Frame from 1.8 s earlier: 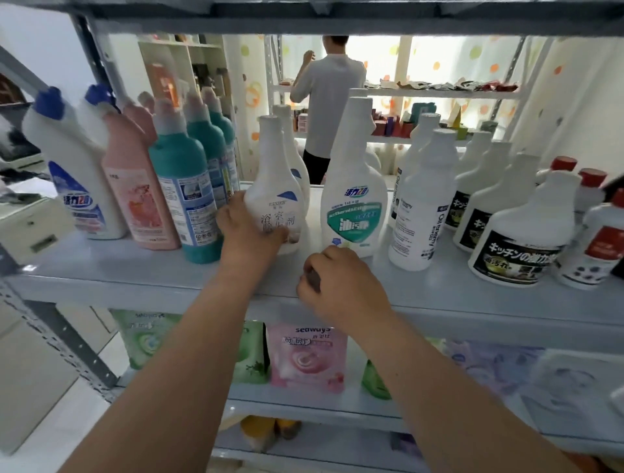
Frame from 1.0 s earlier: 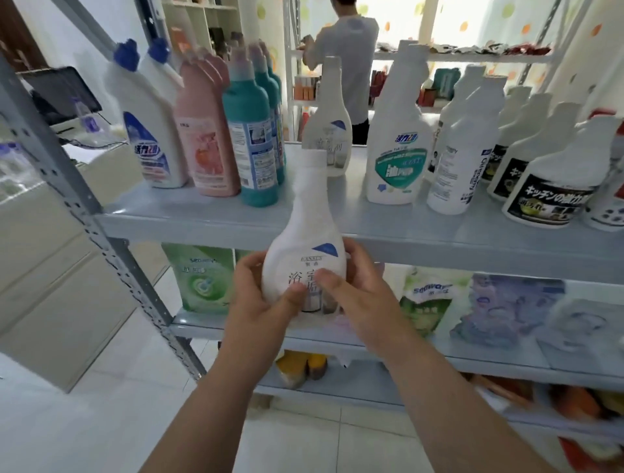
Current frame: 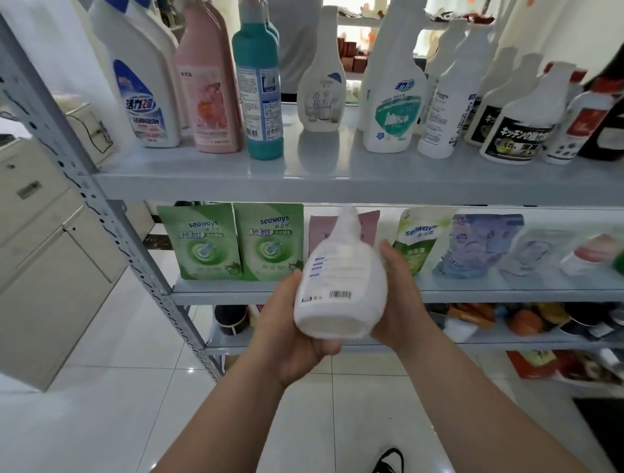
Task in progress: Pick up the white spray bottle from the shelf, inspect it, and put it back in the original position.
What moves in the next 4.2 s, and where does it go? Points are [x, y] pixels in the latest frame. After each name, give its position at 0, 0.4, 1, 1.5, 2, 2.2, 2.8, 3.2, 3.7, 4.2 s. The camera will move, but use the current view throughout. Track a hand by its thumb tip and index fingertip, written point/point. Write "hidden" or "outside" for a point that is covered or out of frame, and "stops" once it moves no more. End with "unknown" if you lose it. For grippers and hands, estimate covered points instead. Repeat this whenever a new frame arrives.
white spray bottle with blue-corner label: [341, 281] [362, 258] [337, 257] [290, 281] [270, 289] [274, 270] [375, 114] [387, 115] [389, 119] [381, 118]
white spray bottle with blue-corner label: [322, 85] [322, 85] [322, 85] [322, 85] [322, 85] [322, 85] [322, 85] [320, 90] [323, 100] [308, 131]
left hand: [321, 272]/[356, 273] [344, 248]/[362, 256] [334, 281]/[322, 255] [282, 308]/[265, 278] [246, 298]/[253, 281] [240, 284]/[256, 264] [336, 127]/[357, 110] [340, 106]/[301, 62] [337, 116]/[307, 90] [320, 148]/[292, 103]
right hand: [372, 237]/[326, 254] [379, 211]/[345, 233] [338, 225]/[342, 215] [331, 216]/[341, 244] [278, 233]/[274, 228] [281, 255]/[277, 227] [364, 120]/[388, 94] [375, 125]/[404, 92] [379, 133]/[406, 100] [369, 139]/[405, 72]

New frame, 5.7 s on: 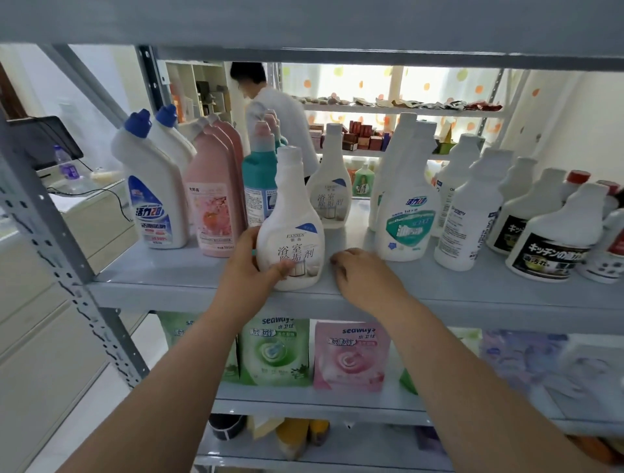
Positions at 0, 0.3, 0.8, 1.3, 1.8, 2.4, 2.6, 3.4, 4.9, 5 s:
white spray bottle with blue-corner label: [291, 237] [299, 281] outside outside outside outside outside outside [334, 219] [332, 217]
left hand: [291, 260]/[273, 231] [294, 302]/[279, 264] outside outside outside outside outside outside/[201, 457] [298, 282]/[295, 276] [298, 282]/[295, 277]
right hand: [338, 261]/[334, 260] [333, 292]/[322, 281] [286, 444]/[272, 438] outside outside outside outside [235, 403]/[244, 368] [308, 237]/[352, 203] [307, 234]/[351, 202]

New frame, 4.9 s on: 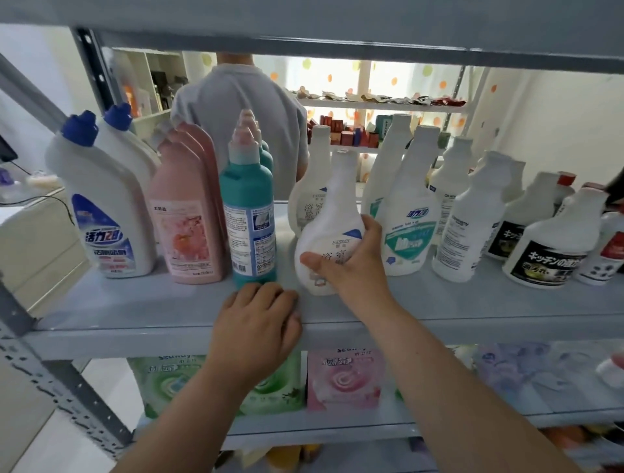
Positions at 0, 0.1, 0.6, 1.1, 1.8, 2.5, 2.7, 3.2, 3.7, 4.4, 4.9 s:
white spray bottle with blue-corner label: [331, 239] [328, 235] [320, 219] [315, 220] stops
white spray bottle with green label: [409, 219] [409, 219] [409, 219] [409, 219] [401, 218] [414, 244] [467, 287] [433, 472] outside outside outside
left hand: [291, 310]/[287, 301] [291, 310]/[287, 302] [291, 312]/[286, 308] [287, 315]/[280, 309] [397, 264]/[362, 234] [423, 279]/[397, 262] [488, 335]/[446, 304] outside/[422, 465] outside outside outside
right hand: [302, 259]/[348, 217] [299, 255]/[345, 215] [297, 234]/[341, 201] [344, 302]/[344, 289] [452, 300]/[451, 298] [461, 301]/[451, 295] [526, 329]/[492, 304] outside outside outside/[567, 462] outside

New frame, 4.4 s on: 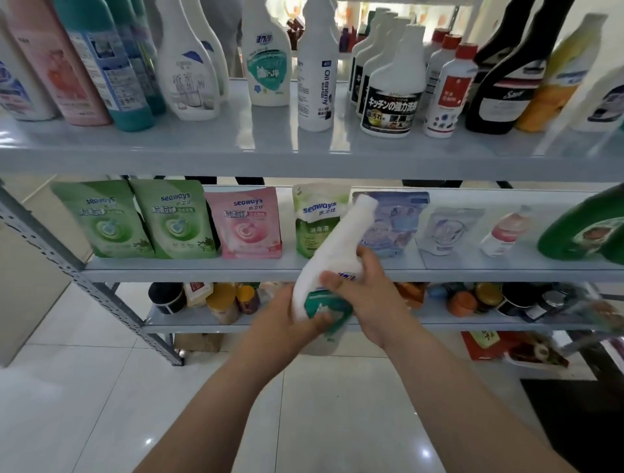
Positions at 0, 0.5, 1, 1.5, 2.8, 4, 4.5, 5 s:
white spray bottle with green label: [330, 283] [298, 284] [238, 262] [129, 231] [299, 82] [250, 66] [255, 53] [258, 53]
white spray bottle with green label: [266, 56] [266, 56] [266, 56] [266, 56] [271, 59] [204, 92] stops
left hand: [333, 309]/[313, 286] [286, 277]/[295, 281] [233, 283]/[222, 252] [111, 234]/[128, 225] [278, 78]/[248, 62] [201, 121]/[183, 86] [201, 120]/[183, 84] [198, 114]/[184, 91]
right hand: [317, 274]/[341, 244] [310, 254]/[306, 238] [287, 179]/[296, 210] [125, 255]/[157, 219] [290, 110]/[315, 75] [253, 90]/[224, 20] [257, 74]/[236, 19] [252, 106]/[254, 94]

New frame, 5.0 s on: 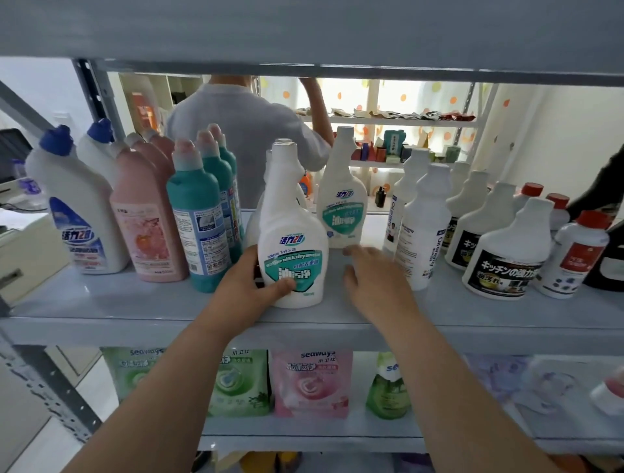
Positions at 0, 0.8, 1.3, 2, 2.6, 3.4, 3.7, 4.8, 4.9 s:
white spray bottle with green label: [293, 244] [278, 429] outside outside outside outside outside [397, 454] [382, 452]
left hand: [293, 280]/[278, 255] [263, 462]/[265, 423] outside outside outside outside outside outside/[371, 466] outside
right hand: [346, 265]/[344, 248] outside/[317, 435] outside outside outside [463, 442]/[420, 434] outside/[376, 446] [412, 435]/[378, 416] [399, 433]/[371, 411]

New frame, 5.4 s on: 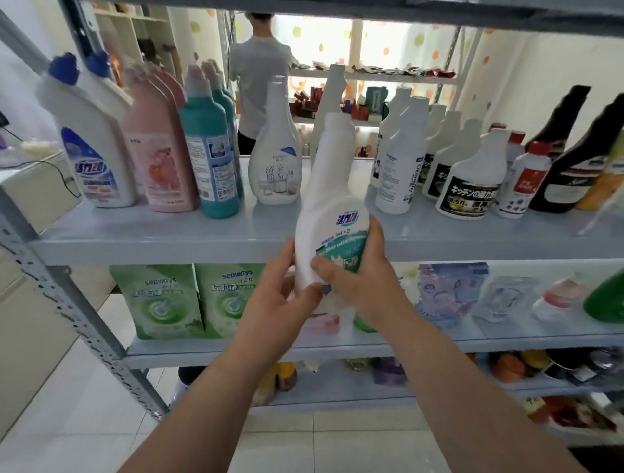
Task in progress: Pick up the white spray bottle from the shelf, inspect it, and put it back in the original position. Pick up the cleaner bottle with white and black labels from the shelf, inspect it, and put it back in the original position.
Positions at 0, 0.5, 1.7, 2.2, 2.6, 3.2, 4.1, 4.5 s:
white spray bottle with green label: [331, 224] [348, 166] [335, 152] stops
white Oil enemy cleaner bottle: [403, 162] [403, 162] [403, 162] [403, 162] [400, 158] [433, 188] [372, 325] [375, 356]
left hand: [326, 284]/[310, 231] [300, 207]/[305, 186] [296, 220]/[292, 209] [310, 223]/[308, 214] [405, 198]/[372, 170] [433, 220]/[413, 196] [353, 307]/[378, 302] [350, 369]/[360, 325]
right hand: [312, 262]/[350, 213] [318, 193]/[360, 159] [331, 216]/[342, 209] [420, 222]/[413, 224] [425, 221]/[422, 220] [465, 216]/[458, 194] [380, 324]/[360, 306] [370, 319]/[345, 322]

